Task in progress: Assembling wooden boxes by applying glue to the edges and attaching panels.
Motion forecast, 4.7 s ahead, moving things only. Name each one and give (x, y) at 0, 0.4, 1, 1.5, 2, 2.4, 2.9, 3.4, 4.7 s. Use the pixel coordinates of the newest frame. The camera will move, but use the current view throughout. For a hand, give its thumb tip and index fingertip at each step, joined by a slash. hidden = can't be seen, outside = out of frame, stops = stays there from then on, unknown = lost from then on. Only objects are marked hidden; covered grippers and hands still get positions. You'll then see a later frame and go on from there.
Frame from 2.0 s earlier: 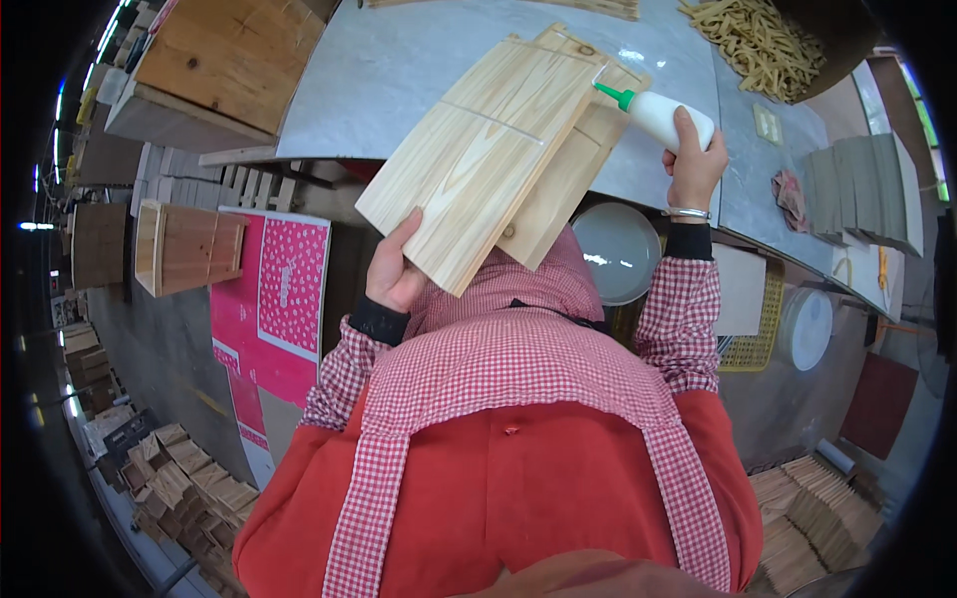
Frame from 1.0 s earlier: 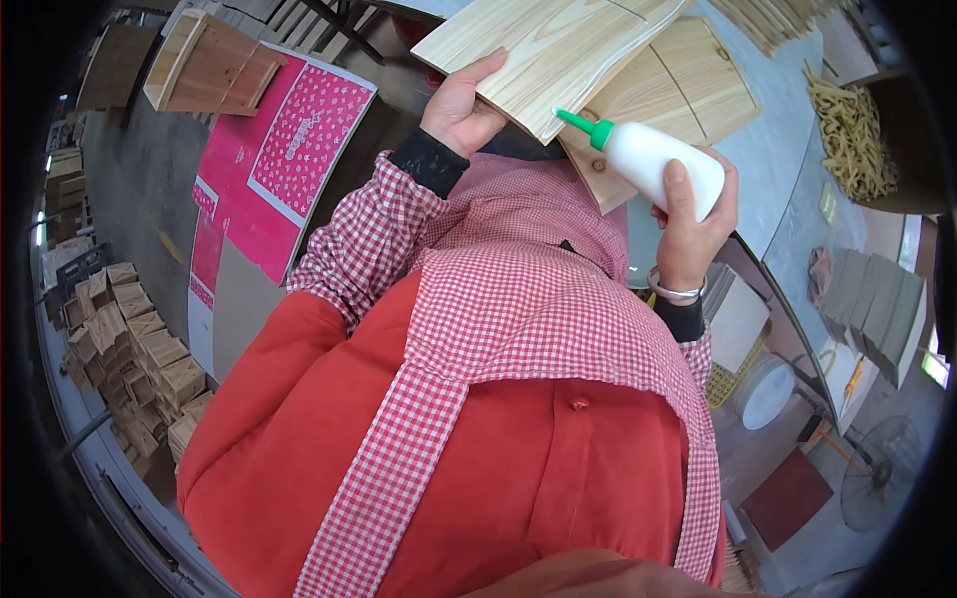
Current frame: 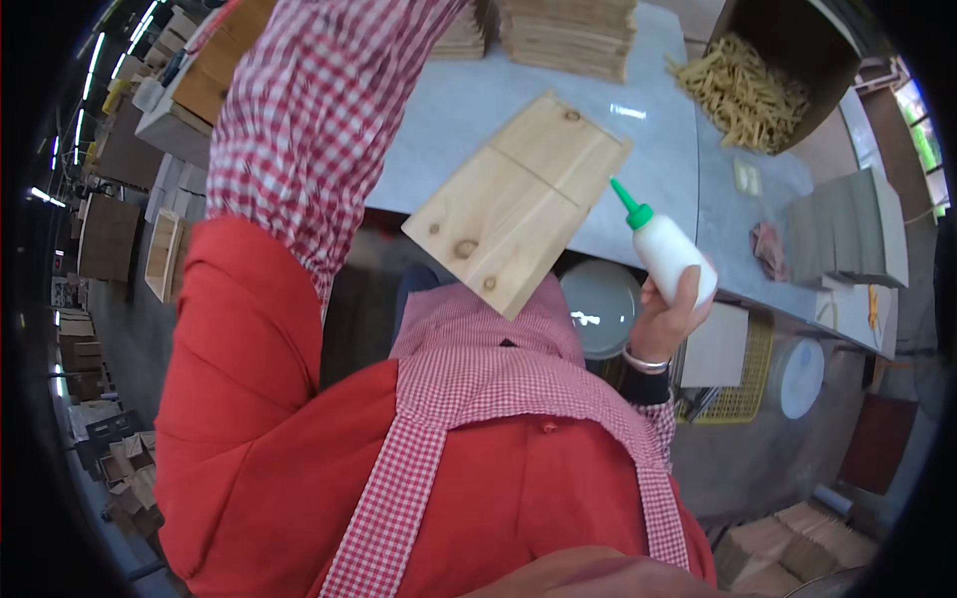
white glue bottle with green nozzle: (668, 254) (601, 192) (570, 175) (638, 232) (681, 200) (694, 176) (670, 195) (590, 264) (626, 184)
grooved wooden panel with dark knots: (520, 199) (520, 199) (520, 199) (519, 209) (517, 205) (514, 203) (512, 194) (498, 163) (396, 167)
left hand: outside (434, 27)/(453, 25) (433, 255)/(449, 252) (470, 251)/(486, 241) (454, 249)/(470, 235) (446, 253)/(464, 240) (447, 240)/(466, 227) (447, 198)/(464, 185) (356, 230)/(362, 213)
right hand: (697, 266)/(693, 250) (618, 185)/(627, 189) (569, 167)/(600, 158) (644, 225)/(666, 224) (697, 199)/(694, 209) (712, 169)/(711, 184) (688, 188)/(689, 197) (610, 252)/(623, 240) (656, 189)/(651, 189)

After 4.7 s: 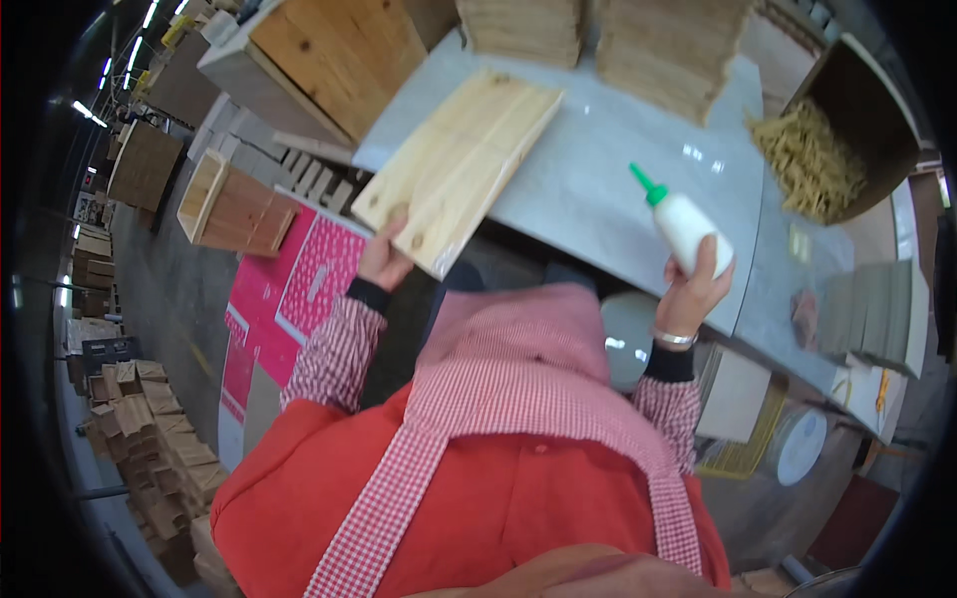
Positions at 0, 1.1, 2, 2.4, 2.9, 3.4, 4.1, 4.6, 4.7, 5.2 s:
white glue bottle with green nozzle: (686, 230) (719, 252) (751, 273) (766, 280) (742, 231) (687, 169) (732, 199) (634, 182) (630, 181) (717, 257)
grooved wooden panel with dark knots: (456, 164) (431, 163) stops
grooved wooden panel with small knots: hidden outside outside (582, 227) (586, 231) (592, 245) (590, 240) (591, 225) (591, 226) (600, 227)
grooved wooden panel with yellow streaks: hidden hidden hidden hidden hidden (507, 219) (509, 213) (623, 259) stops
left hand: (405, 220)/(414, 204) outside (240, 63)/(248, 50) (515, 260)/(528, 248) (521, 284)/(520, 297) (524, 306)/(526, 310) (524, 300)/(525, 303) (544, 284)/(544, 296) stops
right hand: (715, 242)/(708, 240) (748, 267)/(731, 263) (784, 301)/(762, 280) (790, 306)/(768, 293) (763, 246)/(751, 243) (697, 161)/(709, 169) (734, 194)/(755, 187) (640, 179)/(666, 171) (635, 178)/(659, 166) (723, 255)/(742, 246)

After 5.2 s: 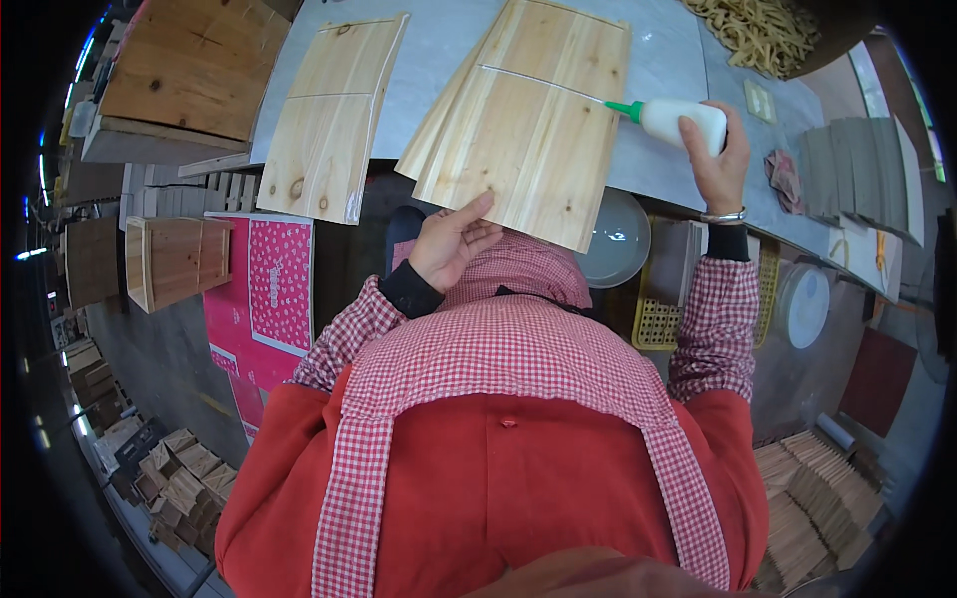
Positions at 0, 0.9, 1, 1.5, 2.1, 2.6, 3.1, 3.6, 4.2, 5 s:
white glue bottle with green nozzle: (676, 123) (710, 77) (708, 67) (707, 49) (658, 110) (621, 164) (670, 160) (690, 171) (612, 23) (670, 60)
grooved wooden panel with small knots: (534, 120) (501, 120) (500, 119) (492, 114) (475, 88) (467, 92) (321, 78) hidden hidden hidden
grooved wooden panel with yellow streaks: (428, 135) (428, 135) (428, 135) (428, 135) (428, 135) (428, 135) (428, 135) (428, 135) (428, 135) (520, 111)
left hand: (483, 199)/(491, 206) (441, 198)/(455, 174) (439, 200)/(453, 176) (430, 204)/(446, 178) (424, 143)/(447, 119) (424, 128)/(451, 110) (311, 218)/(313, 167) unknown
right hand: (683, 120)/(702, 107) (740, 81)/(732, 89) (736, 66)/(730, 76) (734, 45)/(730, 55) (688, 99)/(687, 97) (643, 161)/(654, 139) (715, 177)/(701, 143) (729, 186)/(715, 165) (620, 16)/(642, 19) (672, 54)/(691, 52)

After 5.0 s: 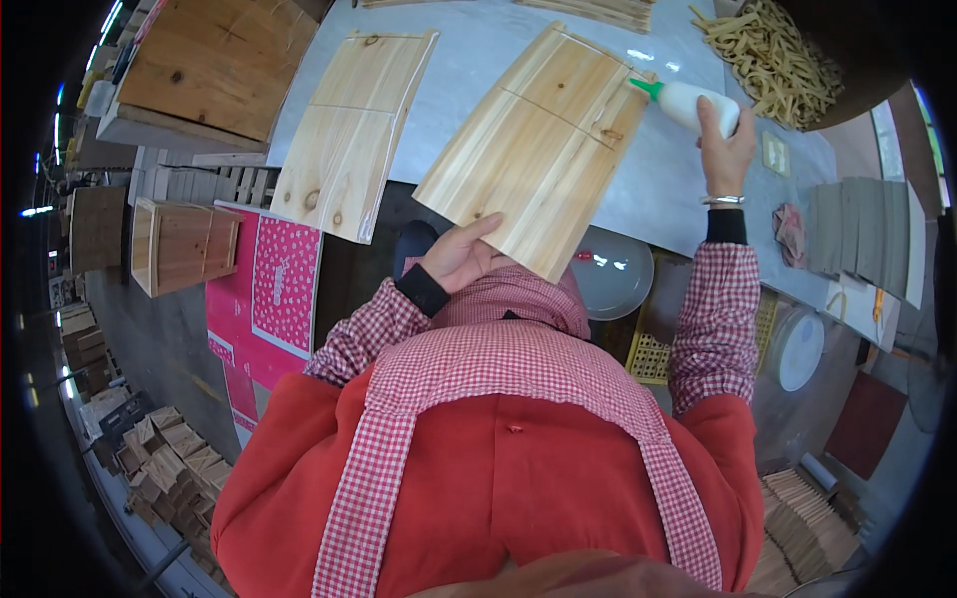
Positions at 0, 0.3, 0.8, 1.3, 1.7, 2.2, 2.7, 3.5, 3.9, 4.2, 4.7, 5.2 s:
white glue bottle with green nozzle: (692, 108) (583, 103) (663, 162) (679, 212) (735, 131) (723, 149) (661, 235) (660, 263) (779, 198) stops
grooved wooden panel with yellow streaks: (538, 147) (537, 154) (539, 156) (550, 152) (555, 160) (548, 155) (530, 143) (539, 120) (515, 137) (516, 139) (514, 146) (406, 129)
left hand: (496, 216)/(515, 210) (508, 222)/(526, 214) (508, 222)/(524, 211) (496, 216)/(510, 200) (477, 230)/(494, 212) (474, 226)/(493, 207) (468, 187)/(491, 171) (477, 184)/(497, 165) (451, 217)/(466, 193) (449, 220)/(467, 198) (449, 227)/(462, 204) (383, 253)/(399, 206)
right hand: (695, 103)/(713, 101) (591, 95)/(616, 85) (668, 156)/(689, 141) (703, 201)/(705, 194) (750, 127)/(746, 135) (743, 141)/(740, 145) (685, 219)/(692, 199) (682, 253)/(695, 227) (772, 202)/(792, 219) (784, 203)/(797, 208) (799, 220)/(814, 217) unknown

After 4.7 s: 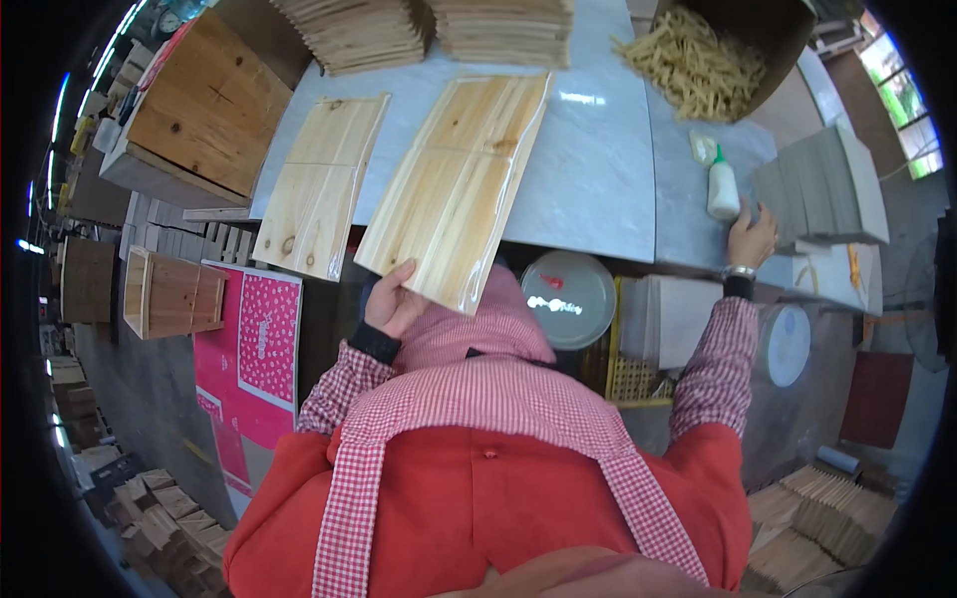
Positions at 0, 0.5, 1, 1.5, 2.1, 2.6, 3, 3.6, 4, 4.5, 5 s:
pale grooved wooden panel: hidden outside outside (532, 181) (517, 174) (518, 176) (522, 185) stops
grooved wooden panel with yellow streaks: (456, 184) (377, 167) (325, 182) (331, 190) (402, 137) (422, 139) (428, 131) (418, 136) (429, 134) (425, 143) (423, 147)
thin grey square board: hidden hidden hidden hidden hidden hidden hidden (851, 150) (579, 65) (534, 48) (532, 54)
left hand: (409, 264)/(422, 246) (350, 284)/(364, 246) (299, 314)/(304, 267) (322, 294)/(316, 252) (401, 219)/(393, 194) (420, 232)/(421, 222) (412, 232)/(408, 212) (413, 229)/(411, 213) (426, 227)/(426, 224) (426, 235)/(424, 227) (424, 241)/(424, 235)
right hand: (746, 212)/(761, 205) outside outside (562, 264)/(539, 228) (511, 270)/(497, 232) (516, 274)/(506, 234) (749, 236)/(757, 230) (868, 183)/(869, 185) (641, 55)/(631, 38) (574, 42)/(580, 30) (568, 47)/(575, 36)

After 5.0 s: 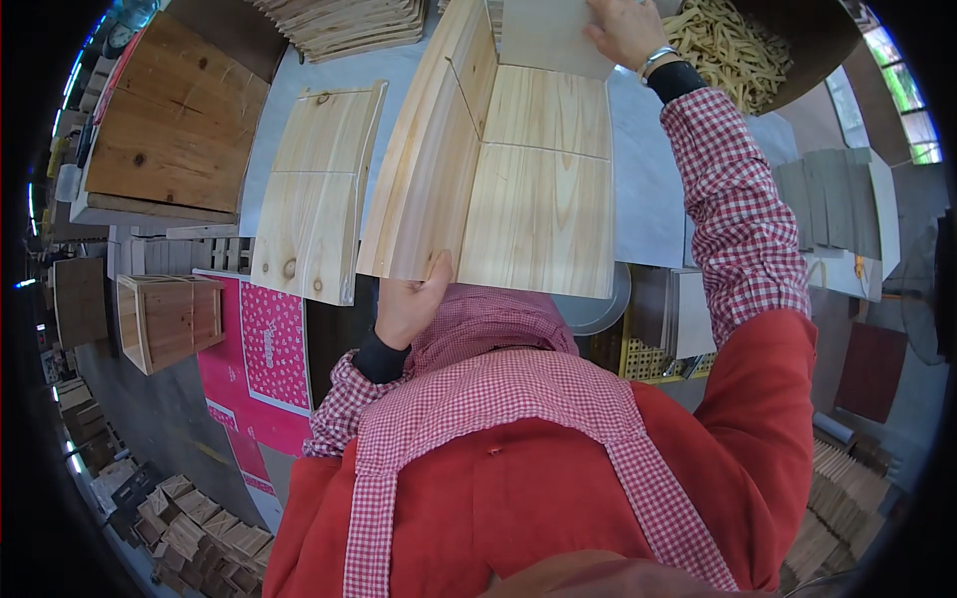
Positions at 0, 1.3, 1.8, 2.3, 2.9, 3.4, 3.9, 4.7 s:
grooved wooden panel with yellow streaks: (434, 147) (454, 140) (432, 131) (432, 131) (432, 131) (448, 152) (441, 157) (435, 158)
thin grey-brown square board: (692, 314) (692, 314) (692, 314) (701, 307) (772, 352) (588, 142) (558, 126) (565, 127)
left hand: (446, 258)/(443, 248) (461, 267)/(448, 241) (430, 274)/(421, 236) (417, 306)/(401, 263) (422, 283)/(400, 229) (471, 257)/(447, 238) (461, 249)/(440, 267) (457, 249)/(447, 265)
right hand: (596, 24)/(603, 12) (573, 32)/(584, 5) (713, 181)/(738, 183) (692, 331)/(694, 352) (772, 375)/(775, 383) (655, 123)/(665, 111) (603, 90)/(612, 80) (604, 81)/(615, 72)

